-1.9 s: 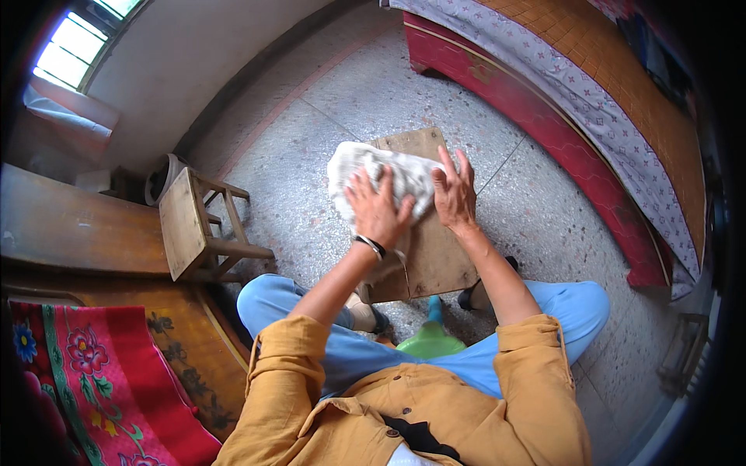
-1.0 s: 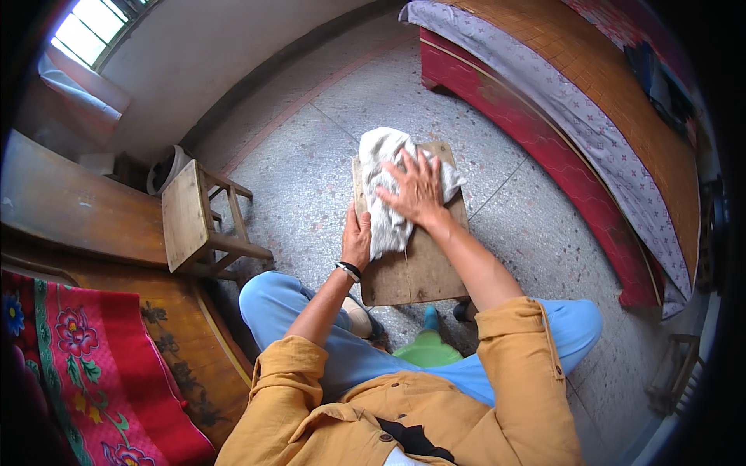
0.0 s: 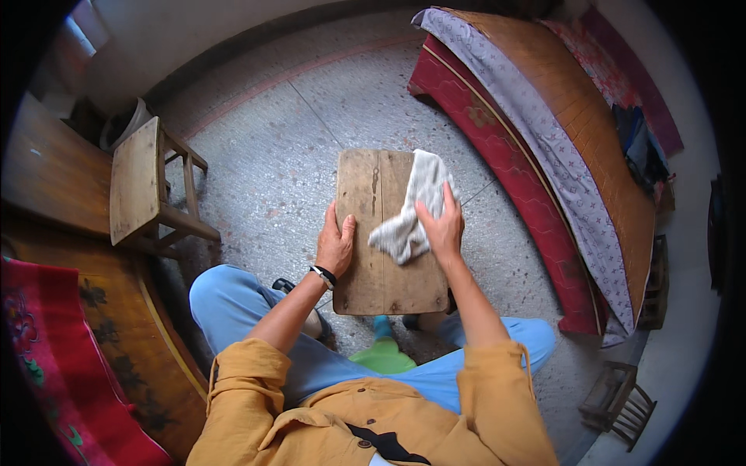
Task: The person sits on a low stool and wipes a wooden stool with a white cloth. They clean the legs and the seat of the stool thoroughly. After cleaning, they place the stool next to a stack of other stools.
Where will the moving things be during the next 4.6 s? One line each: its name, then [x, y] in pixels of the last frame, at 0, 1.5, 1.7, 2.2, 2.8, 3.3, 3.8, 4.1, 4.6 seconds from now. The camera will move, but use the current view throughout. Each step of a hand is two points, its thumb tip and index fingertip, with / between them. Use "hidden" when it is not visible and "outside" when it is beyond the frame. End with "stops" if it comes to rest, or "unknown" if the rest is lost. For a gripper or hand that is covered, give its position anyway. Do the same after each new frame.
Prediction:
white cloth: [417, 210] [420, 211] [429, 278] [408, 200] [390, 188] [394, 261] [406, 271] [357, 273] [435, 261]
left hand: [352, 216]/[334, 200] [352, 215]/[336, 199] [356, 217]/[340, 201] [354, 214]/[339, 198] [349, 214]/[340, 200] [346, 210]/[346, 199] [344, 210]/[350, 201] [340, 211]/[354, 209] [347, 214]/[344, 203]
right hand: [417, 207]/[447, 184] [424, 204]/[448, 181] [428, 278]/[451, 250] [403, 195]/[421, 168] [370, 192]/[383, 163] [389, 319]/[381, 290] [417, 307]/[408, 297] [348, 308]/[338, 296] [443, 282]/[448, 258]

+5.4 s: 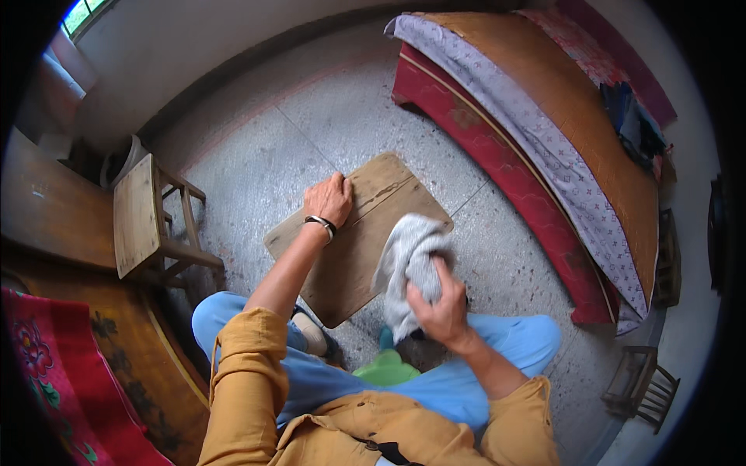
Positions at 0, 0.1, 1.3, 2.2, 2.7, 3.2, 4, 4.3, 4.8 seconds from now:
white cloth: [413, 266] [416, 257] [390, 183] [424, 323] [431, 306] [384, 310] [430, 302] [433, 313] [598, 113]
wooden stool with cracked seat: [357, 236] [354, 236] [350, 237] [360, 231] [359, 229] [359, 228] [386, 226] stops
wooden stool: [152, 218] [152, 218] [152, 218] [152, 218] [152, 218] [144, 215] [166, 245] [178, 253] [176, 254]
left hand: [346, 178]/[336, 185] [347, 180]/[338, 186] [341, 177]/[332, 183] [329, 193]/[310, 196] [178, 230]/[193, 243] [145, 246]/[159, 247] [189, 266]/[198, 264] [204, 279]/[221, 278] [221, 290]/[226, 276]
right hand: [402, 289]/[411, 263] [403, 274]/[416, 242] [383, 170]/[399, 160] [421, 319]/[424, 311] [427, 308]/[427, 280] [380, 269]/[374, 275] [424, 256]/[424, 251] [423, 262]/[430, 268] [619, 150]/[623, 159]

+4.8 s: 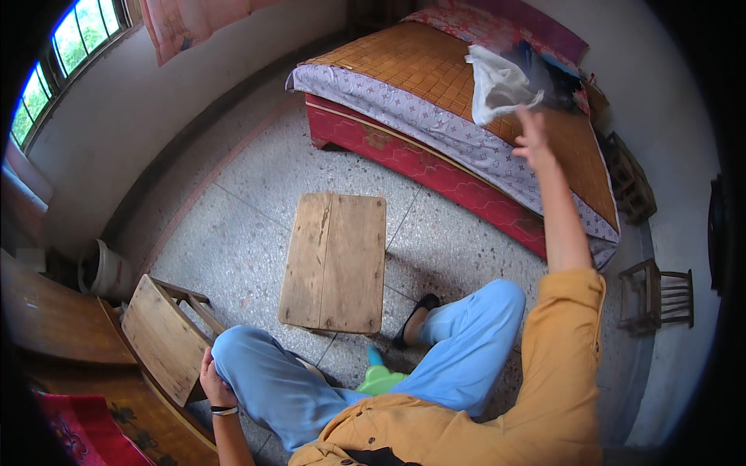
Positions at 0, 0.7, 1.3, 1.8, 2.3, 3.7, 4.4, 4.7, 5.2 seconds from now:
wooden stool with cracked seat: [335, 262] [332, 263] [333, 265] [341, 241] [325, 251] [569, 282] [546, 423] [550, 431] [581, 442]
wooden stool: [167, 336] [166, 330] [171, 333] [193, 295] [192, 292] [294, 209] [392, 115] [516, 53] [685, 165]
left hand: [214, 357]/[214, 344] [205, 342]/[193, 327] [170, 350]/[160, 363] [186, 308]/[183, 313] [180, 315]/[178, 320] [278, 229]/[244, 224] [383, 104]/[378, 91] [509, 34]/[474, 20] [674, 151]/[655, 134]
right hand: [515, 111]/[527, 116] [355, 289]/[356, 292] [360, 286]/[360, 287] [372, 234]/[366, 244] [361, 246]/[363, 256] [593, 321]/[586, 332] [557, 435]/[534, 451] [562, 441]/[536, 451] [593, 449]/[570, 458]

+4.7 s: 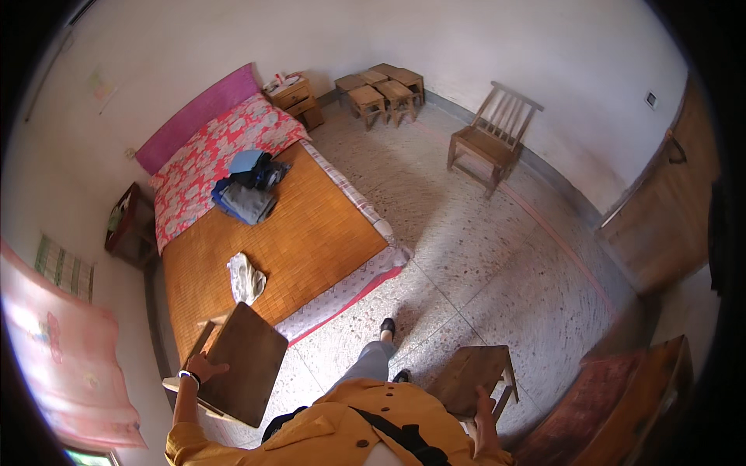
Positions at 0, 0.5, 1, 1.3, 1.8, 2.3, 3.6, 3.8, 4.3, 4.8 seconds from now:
wooden stool with cracked seat: [472, 380] [509, 333] [535, 264] [553, 230] [511, 125] [435, 52] [378, 33] [372, 30] [367, 30] [370, 42]
wooden stool: [237, 363] [354, 220] [436, 185] [449, 166] [424, 129] [387, 111] [346, 89] [345, 87] [358, 84] [371, 85]
left hand: [227, 369]/[208, 356] [336, 231]/[317, 218] [428, 196]/[420, 184] [447, 179]/[435, 169] [429, 138]/[415, 136] [395, 119]/[383, 118] [356, 88]/[343, 93] [356, 85]/[343, 91] [372, 79]/[359, 85] [389, 76]/[377, 83]
right hand: [478, 386]/[478, 392] [510, 365]/[508, 372] [536, 315]/[523, 323] [552, 279]/[544, 291] [526, 184]/[527, 195] [459, 110]/[468, 116] [399, 65]/[405, 68] [391, 60]/[397, 63] [379, 60]/[382, 59] [387, 66]/[385, 64]

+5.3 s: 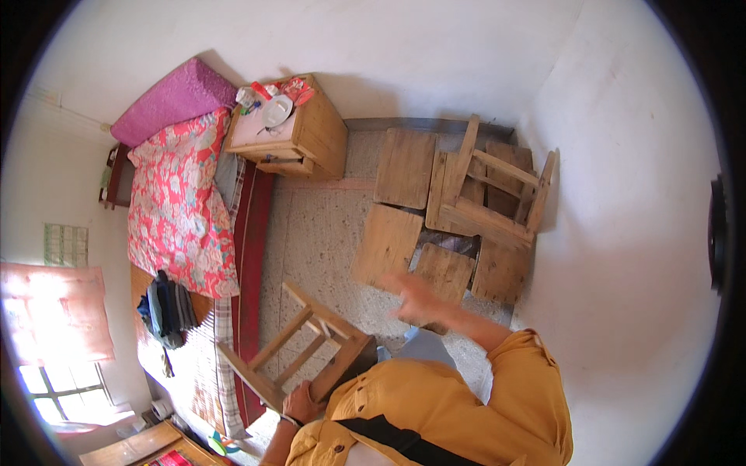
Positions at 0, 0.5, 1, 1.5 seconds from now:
wooden stool: [312, 353] [372, 286] [488, 191] [479, 191]
left hand: [328, 405]/[309, 386] [358, 355]/[353, 326] [364, 382]/[365, 369] [358, 397]/[357, 387]
right hand: [395, 313]/[389, 280] [402, 340]/[397, 308] [498, 205]/[511, 176] [494, 209]/[500, 178]

